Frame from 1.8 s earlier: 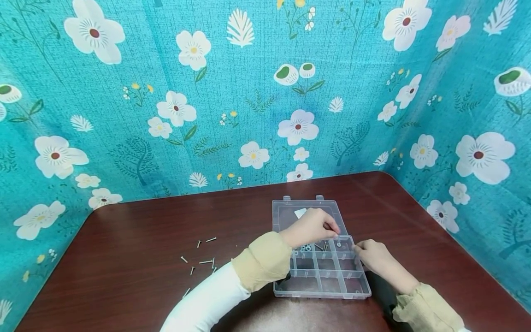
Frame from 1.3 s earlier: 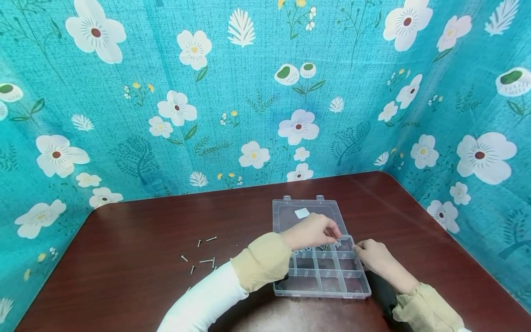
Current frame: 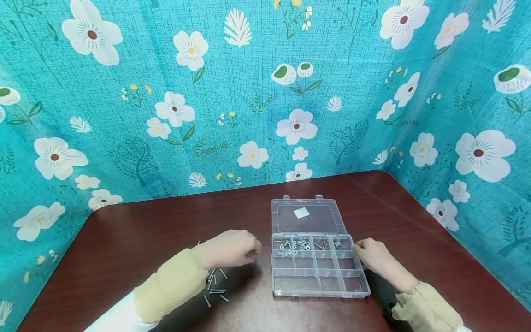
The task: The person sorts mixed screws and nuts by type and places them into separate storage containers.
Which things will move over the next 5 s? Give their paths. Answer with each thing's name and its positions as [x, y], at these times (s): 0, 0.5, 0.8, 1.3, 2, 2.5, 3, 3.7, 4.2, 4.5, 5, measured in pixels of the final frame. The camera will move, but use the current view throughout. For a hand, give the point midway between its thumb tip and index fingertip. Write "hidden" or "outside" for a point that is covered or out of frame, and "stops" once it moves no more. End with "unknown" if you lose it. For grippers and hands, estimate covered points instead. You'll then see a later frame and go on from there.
short silver screw: hidden [207, 281] [207, 281] [207, 281] [209, 282] [219, 260] [253, 247] [304, 237] [335, 234] [347, 233] [344, 247]
left hand: [260, 259] [234, 263] [220, 266] [211, 285] [210, 289] [222, 262] [256, 249] [308, 239] [340, 235] [350, 232] [338, 233]

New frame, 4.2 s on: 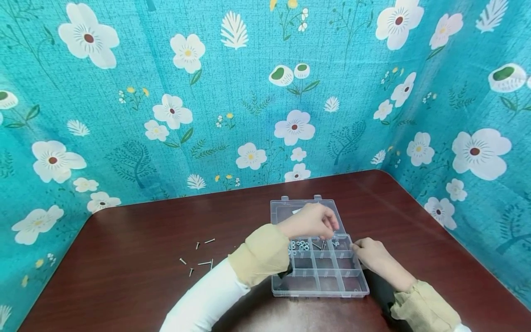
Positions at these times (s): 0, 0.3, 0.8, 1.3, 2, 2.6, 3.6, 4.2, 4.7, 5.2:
short silver screw: [334, 234] [346, 232] [343, 248] stops
short silver screw: [197, 245] [197, 245] [197, 245] [197, 245] hidden hidden [197, 245] [210, 249] [238, 246] [270, 236]
left hand: [338, 235] [349, 232] [337, 233] [314, 242] [270, 243] [225, 236] [201, 245] [211, 248] [240, 245] [274, 238]

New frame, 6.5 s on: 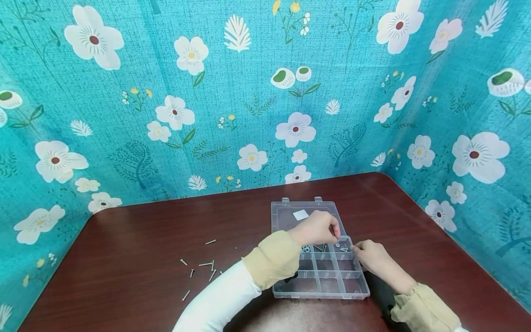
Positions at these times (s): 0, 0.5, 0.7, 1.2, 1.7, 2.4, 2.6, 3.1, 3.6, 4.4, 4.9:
short silver screw: [192, 273] [192, 273] [192, 273] [192, 273] [192, 273] [192, 273] [192, 273] [192, 273] [196, 276] [227, 266] [256, 257]
left hand: [342, 241] [337, 234] [327, 238] [299, 254] [263, 250] [214, 247] [204, 254] [195, 271] [197, 274] [228, 266] [261, 257]

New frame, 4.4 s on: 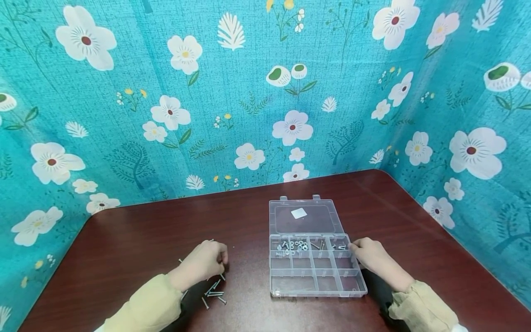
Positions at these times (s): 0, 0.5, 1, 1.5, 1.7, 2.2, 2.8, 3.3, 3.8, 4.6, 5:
short silver screw: [224, 266] [253, 256] [288, 248] [308, 240] [318, 240] [339, 237] [342, 232] [339, 244] stops
left hand: [226, 266] [258, 256] [289, 248] [309, 240] [319, 241] [342, 240] [343, 232] [332, 239] [314, 247] [262, 241] [234, 235]

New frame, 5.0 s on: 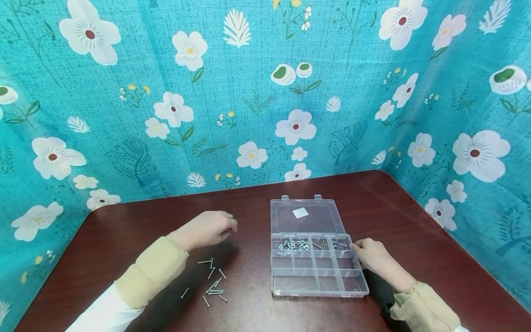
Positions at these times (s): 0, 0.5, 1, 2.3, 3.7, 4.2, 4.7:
long silver screw: [210, 239] [210, 239] [212, 238] [263, 251] [287, 267] stops
left hand: [236, 234] [219, 234] [216, 240] [264, 254] [261, 251] [227, 253] [215, 266]

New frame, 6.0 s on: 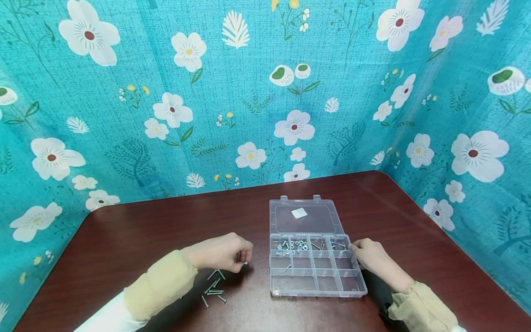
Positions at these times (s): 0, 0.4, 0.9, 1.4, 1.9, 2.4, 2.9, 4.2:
long silver screw: [245, 263] [268, 257] [281, 255] [280, 262] stops
long silver screw: [222, 274] [222, 274] [222, 274] [222, 274] [222, 274] [221, 275] [221, 274] [258, 271]
left hand: [248, 265] [271, 258] [283, 255] [271, 259] [241, 268] [224, 274] [224, 273] [274, 256]

